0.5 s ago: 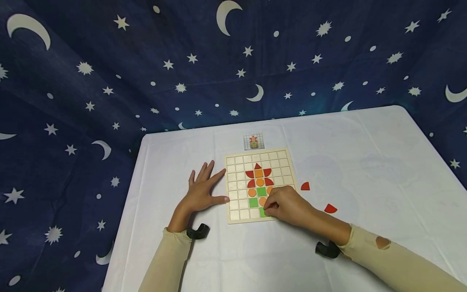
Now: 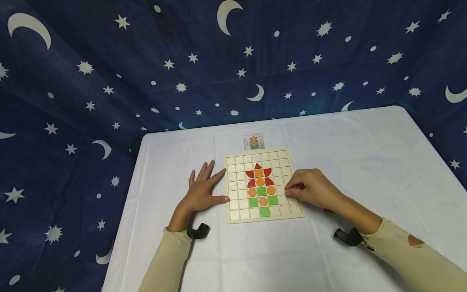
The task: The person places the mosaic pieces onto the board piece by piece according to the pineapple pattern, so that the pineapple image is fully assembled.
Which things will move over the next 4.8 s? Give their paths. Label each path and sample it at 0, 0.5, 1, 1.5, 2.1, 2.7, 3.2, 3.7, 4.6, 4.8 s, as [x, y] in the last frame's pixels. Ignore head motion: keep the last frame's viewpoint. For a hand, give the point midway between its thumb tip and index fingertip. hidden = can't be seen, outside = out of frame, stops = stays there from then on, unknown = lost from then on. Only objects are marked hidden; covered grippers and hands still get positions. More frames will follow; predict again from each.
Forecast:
red quarter-circle mosaic piece: [306, 187] [305, 187] [301, 182] [277, 209] stops
red quarter-circle mosaic piece: [331, 208] [331, 208] [331, 208] [331, 208] [331, 208] [331, 208] [331, 208] [328, 208] [276, 196] [259, 206]
right hand: [287, 195] [306, 190] [299, 189] [280, 210] [277, 214] [281, 211] [314, 199] [329, 210] [277, 197] [261, 208]

